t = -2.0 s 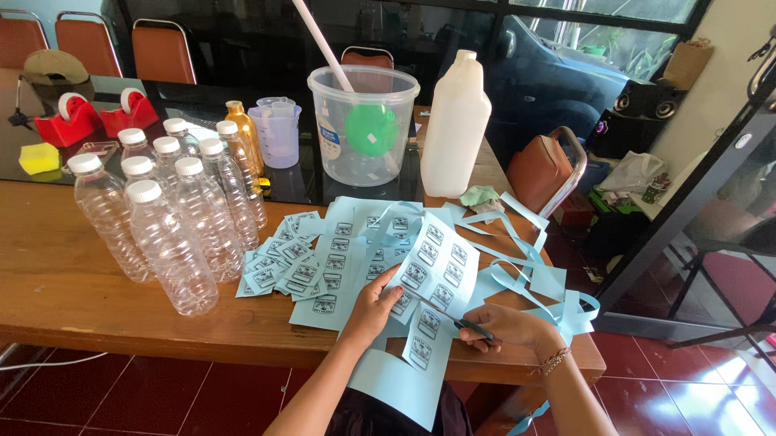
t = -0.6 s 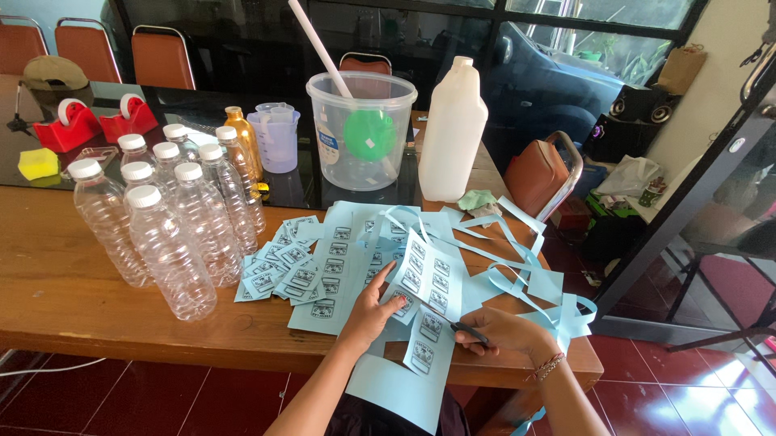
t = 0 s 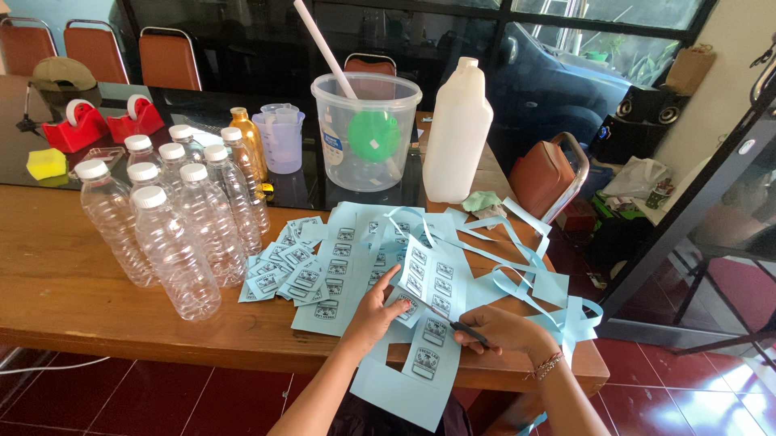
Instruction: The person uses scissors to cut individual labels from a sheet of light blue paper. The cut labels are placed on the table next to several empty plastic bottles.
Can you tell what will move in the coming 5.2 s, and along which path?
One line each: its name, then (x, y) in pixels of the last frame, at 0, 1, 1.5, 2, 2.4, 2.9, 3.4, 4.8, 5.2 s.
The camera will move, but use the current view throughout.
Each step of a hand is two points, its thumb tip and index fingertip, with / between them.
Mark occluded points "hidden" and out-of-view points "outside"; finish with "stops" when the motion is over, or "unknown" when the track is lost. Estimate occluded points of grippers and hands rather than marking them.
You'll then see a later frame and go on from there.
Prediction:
black-handled scissors: (453, 325) (453, 322) (455, 321) (462, 311) (464, 306) (466, 307) (470, 307) (450, 360) (439, 360)
light blue label sheet: (428, 317) (450, 327) (450, 327) (450, 327) (450, 327) (467, 329) (470, 325) (441, 309) (443, 307)
small blue cut label: (405, 309) (337, 290) (304, 281) stops
left hand: (409, 302)/(400, 264) (355, 265)/(340, 237) (397, 291)/(390, 263) (429, 287)/(412, 260) (436, 285)/(418, 270) (435, 319)/(442, 291) (422, 281)/(435, 272) (410, 282)/(409, 275) (412, 288)/(416, 276)
right hand: (449, 336)/(474, 346) (449, 336)/(473, 346) (450, 333)/(471, 346) (454, 320)/(469, 338) (457, 314)/(469, 333) (459, 316)/(471, 334) (462, 314)/(475, 334) (464, 372)/(439, 385) (446, 364)/(426, 391)

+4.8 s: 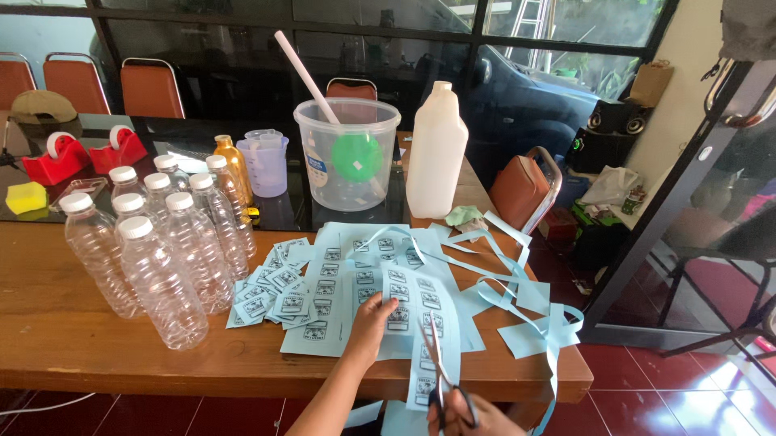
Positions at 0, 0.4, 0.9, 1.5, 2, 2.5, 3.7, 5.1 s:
black-handled scissors: (440, 375) (429, 376) (431, 366) (431, 370) (431, 365) (434, 369) (459, 347) (455, 345)
light blue label sheet: (422, 325) (424, 323) (431, 324) (430, 324) (430, 324) (426, 327) (421, 344) (421, 344)
left hand: (398, 300)/(397, 293) (400, 306)/(403, 293) (405, 314)/(409, 302) (407, 314)/(412, 302) (408, 315)/(413, 304) (400, 313)/(406, 293) (409, 327)/(417, 300) (409, 330)/(414, 299)
right hand: (454, 387)/(431, 402) (437, 380)/(418, 409) (429, 369)/(418, 398) (428, 374)/(425, 403) (426, 369)/(422, 396) (431, 374)/(432, 406) (460, 357)/(476, 372) (454, 358)/(481, 363)

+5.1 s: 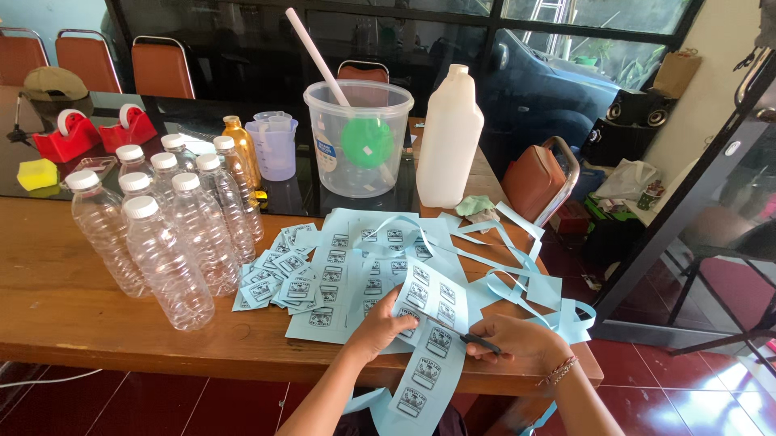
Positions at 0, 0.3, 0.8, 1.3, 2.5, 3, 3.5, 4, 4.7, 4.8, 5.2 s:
black-handled scissors: (462, 337) (462, 337) (456, 335) (453, 332) (454, 319) (466, 313) (449, 376) (438, 357) stops
light blue label sheet: (433, 339) (433, 340) (433, 342) (433, 342) (435, 347) (442, 340) (432, 319) (437, 323) stops
small blue cut label: (407, 325) (407, 325) (408, 326) (408, 323) (260, 291) stops
left hand: (416, 320)/(422, 288) (417, 319)/(422, 290) (417, 320)/(414, 274) (418, 318)/(404, 273) (413, 308)/(394, 274) (422, 307)/(425, 304) (407, 297)/(407, 289) (413, 304)/(412, 290) (414, 305)/(411, 288) (413, 305)/(411, 288) (416, 306)/(414, 295)
right hand: (461, 349)/(488, 356) (463, 349)/(486, 359) (454, 348)/(479, 357) (449, 344)/(479, 354) (447, 326)/(466, 345) (461, 322)/(467, 340) (453, 383)/(444, 411) (438, 364)/(430, 390) (430, 363)/(426, 389) (430, 364)/(429, 391) (432, 364)/(434, 390)

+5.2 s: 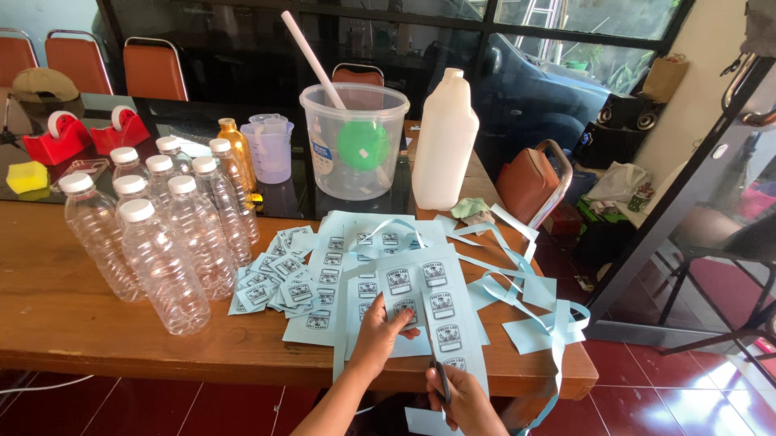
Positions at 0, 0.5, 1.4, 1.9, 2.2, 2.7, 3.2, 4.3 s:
black-handled scissors: (435, 361) (436, 357) (438, 348) (435, 340) (443, 335) (462, 331) stops
light blue label sheet: (436, 326) (438, 326) (441, 328) (440, 329) (443, 328) (432, 345) (430, 350) (428, 351)
left hand: (413, 309)/(410, 298) (413, 310)/(411, 302) (414, 313)/(412, 300) (413, 311)/(411, 298) (404, 305)/(393, 291) (405, 307)/(406, 306) (406, 309)/(405, 299) (406, 307)/(412, 311)
right hand: (429, 366)/(431, 392) (428, 360)/(429, 386) (430, 352)/(436, 378) (429, 344)/(429, 367) (438, 343)/(443, 369) (469, 343)/(482, 353) (461, 344)/(484, 351) (461, 347)/(485, 354)

